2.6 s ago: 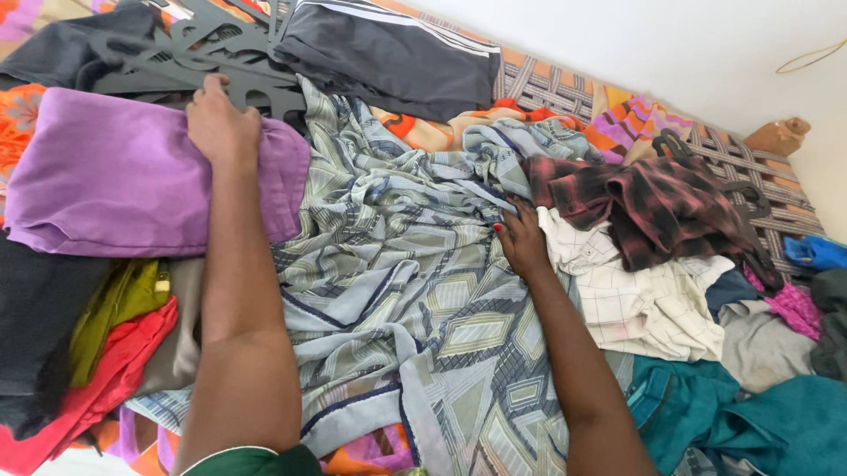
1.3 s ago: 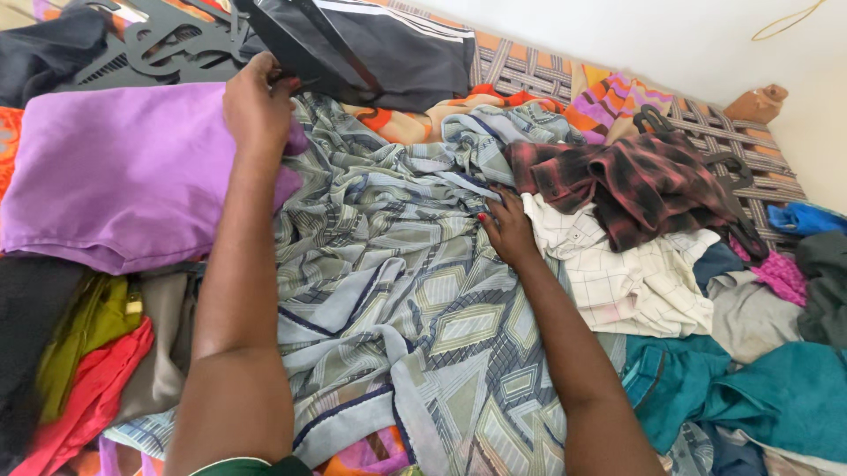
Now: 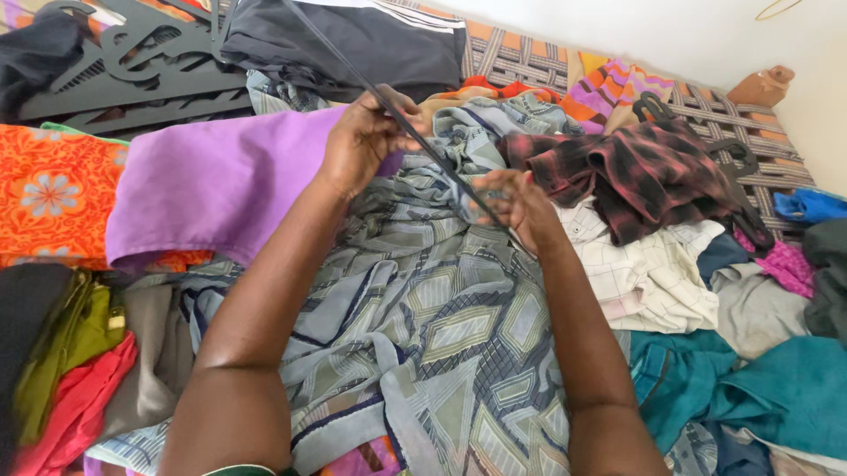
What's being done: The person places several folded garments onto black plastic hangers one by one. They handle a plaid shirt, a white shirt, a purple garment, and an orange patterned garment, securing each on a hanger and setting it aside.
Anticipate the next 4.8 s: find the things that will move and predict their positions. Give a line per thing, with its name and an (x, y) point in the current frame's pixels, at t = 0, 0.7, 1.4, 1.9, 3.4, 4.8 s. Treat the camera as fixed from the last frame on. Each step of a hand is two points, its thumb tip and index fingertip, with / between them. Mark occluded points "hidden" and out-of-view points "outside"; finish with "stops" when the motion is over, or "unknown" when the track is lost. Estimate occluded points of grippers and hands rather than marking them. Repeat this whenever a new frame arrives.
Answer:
purple garment: (238, 185) (346, 222) (379, 215) (303, 183) (318, 241) (330, 244)
black plastic hanger: (397, 119) (457, 163) (495, 147) (408, 199) (450, 180) (395, 185)
left hand: (383, 122)/(404, 106) (307, 155)/(285, 135) (380, 197)/(341, 143) (276, 139)/(270, 133) (315, 187)/(348, 166) (410, 250)/(370, 203)
right hand: (528, 173)/(493, 179) (488, 216)/(488, 238) (509, 200)/(504, 217) (478, 234)/(469, 255) (458, 217)/(453, 214) (423, 267)/(424, 235)

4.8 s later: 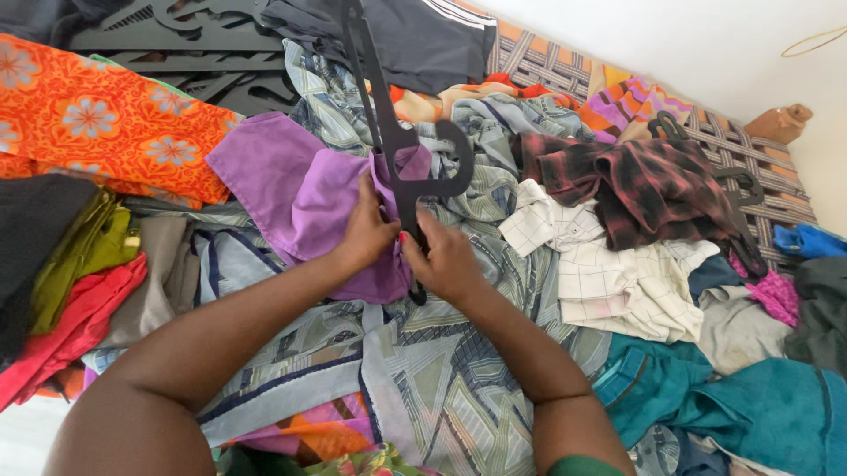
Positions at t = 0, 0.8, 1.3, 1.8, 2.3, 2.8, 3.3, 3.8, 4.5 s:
purple garment: (318, 201) (316, 203) (323, 201) (344, 201) (405, 214) (339, 218) (356, 219) (348, 205) (436, 231)
black plastic hanger: (393, 152) (381, 175) (403, 177) (423, 198) (377, 148) (418, 204) (419, 213) (413, 183) (421, 197)
left hand: (400, 223)/(367, 168) (372, 181)/(397, 193) (402, 210)/(417, 195) (419, 229)/(406, 183) (380, 180)/(377, 145) (421, 236)/(419, 196) (418, 239)/(422, 200) (404, 206)/(415, 177) (413, 207)/(429, 195)
right hand: (406, 237)/(412, 206) (411, 222)/(424, 188) (440, 199)/(435, 205) (485, 179)/(477, 172) (510, 189)/(496, 168) (469, 181)/(488, 143) (490, 179)/(511, 184) (470, 176)/(492, 136) (536, 182)/(538, 187)

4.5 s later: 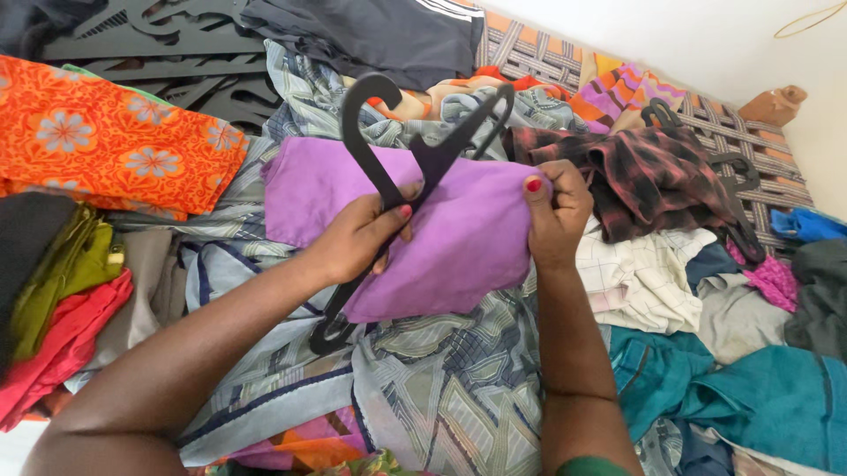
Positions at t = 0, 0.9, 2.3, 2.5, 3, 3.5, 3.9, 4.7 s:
purple garment: (430, 231) (401, 179) (429, 185) (416, 168) (391, 177) (430, 222) (444, 198) (442, 193)
black plastic hanger: (413, 198) (374, 139) (399, 168) (385, 159) (366, 142) (404, 187) (412, 172) (392, 163)
left hand: (405, 208)/(421, 195) (370, 159)/(373, 129) (382, 176)/(399, 153) (378, 167)/(390, 141) (354, 141)/(372, 117) (393, 191)/(418, 167) (396, 182)/(404, 219) (378, 172)/(405, 151)
right hand: (530, 178)/(532, 183) (395, 264)/(395, 240) (441, 202)/(468, 174) (396, 261)/(411, 192) (394, 276)/(396, 230) (490, 162)/(491, 155) (521, 151)/(515, 151) (510, 160)/(532, 138)

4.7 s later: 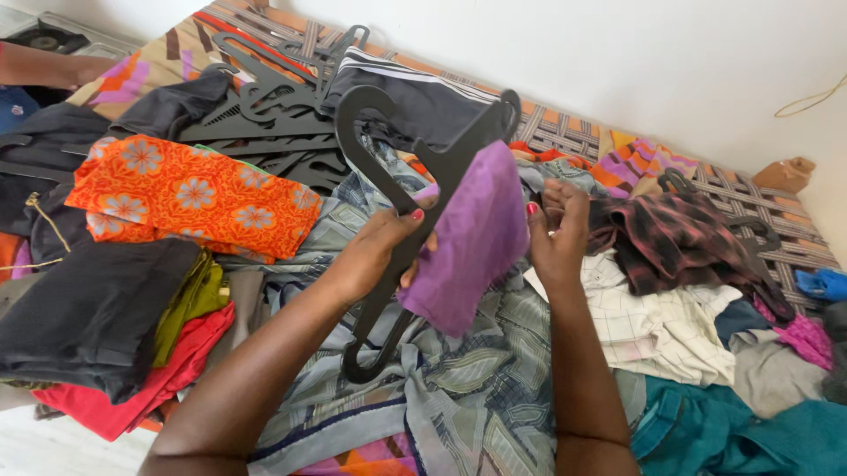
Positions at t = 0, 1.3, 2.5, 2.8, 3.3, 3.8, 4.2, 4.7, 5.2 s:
purple garment: (470, 238) (502, 128) (351, 194) (363, 201) (409, 226) (403, 232) (451, 192) (456, 177) (454, 182)
black plastic hanger: (426, 212) (598, 104) (449, 151) (435, 156) (471, 168) (495, 167) (541, 142) (548, 137) (550, 120)
left hand: (414, 218)/(437, 202) outside (452, 258)/(467, 210) (467, 256)/(469, 209) (374, 188)/(336, 124) (377, 216)/(362, 162) (376, 186)/(330, 128) (360, 215)/(357, 202) (411, 235)/(410, 214)
right hand: (529, 207)/(548, 188) (612, 199)/(613, 180) (522, 235)/(516, 213) (502, 236)/(500, 217) (550, 236)/(544, 212) (580, 231)/(574, 212) (618, 222)/(614, 204) (609, 220)/(604, 204) (595, 204)/(588, 193)

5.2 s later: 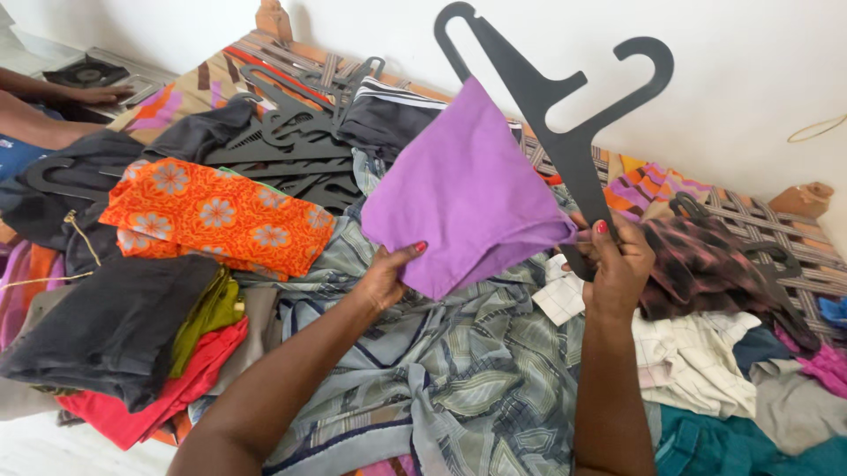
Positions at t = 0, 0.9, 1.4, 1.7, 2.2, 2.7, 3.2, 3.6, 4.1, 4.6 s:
purple garment: (463, 196) (596, 196) (656, 150) (673, 163) (692, 219) (663, 213) stops
black plastic hanger: (556, 139) (686, 135) (759, 114) (786, 132) (769, 253) (746, 245) stops
left hand: (420, 246)/(419, 227) (415, 269)/(408, 253) (415, 267)/(409, 249) (414, 267)/(409, 249) (412, 262)/(407, 245) (412, 266)/(404, 248) (379, 250)/(376, 223) (308, 169)/(300, 161) (274, 140)/(253, 123) (286, 147)/(265, 131)
right hand: (599, 220)/(593, 210) (717, 213)/(717, 203) (770, 150)/(770, 141) (806, 182)/(800, 180) (780, 271)/(775, 283) (582, 209)/(586, 205) (431, 290)/(432, 267) (434, 288)/(434, 266) (432, 281)/(431, 258) (433, 283)/(431, 260)

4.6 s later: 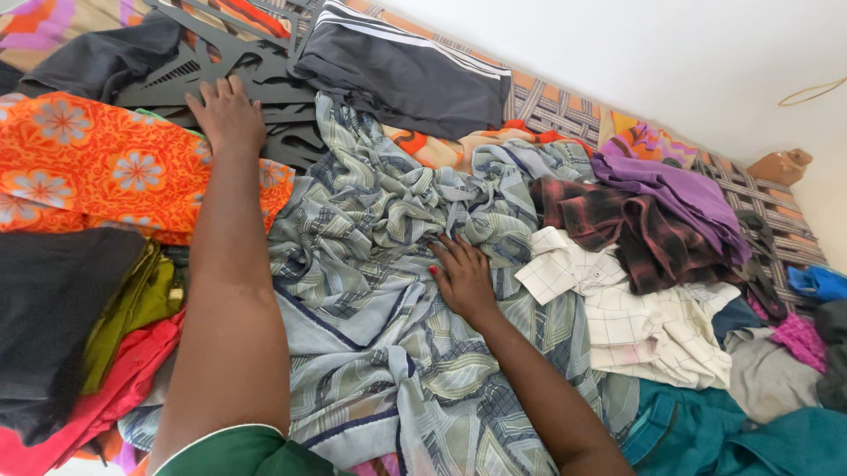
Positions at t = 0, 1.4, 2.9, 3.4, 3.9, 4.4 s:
black plastic hanger: (228, 79) (384, 243) (445, 200) (445, 201) (444, 203) (476, 177)
orange floral garment: (126, 169) (126, 169) (152, 172) (161, 170) (288, 203) (372, 225)
left hand: (258, 103)/(230, 82) (414, 249)/(442, 229) (146, 221)/(124, 186) (153, 111)/(138, 105) unknown
right hand: (435, 270)/(432, 245) (459, 259)/(463, 247) (455, 246)/(447, 248) (455, 248)/(447, 249) (459, 248)/(448, 250) (469, 252)/(456, 246)

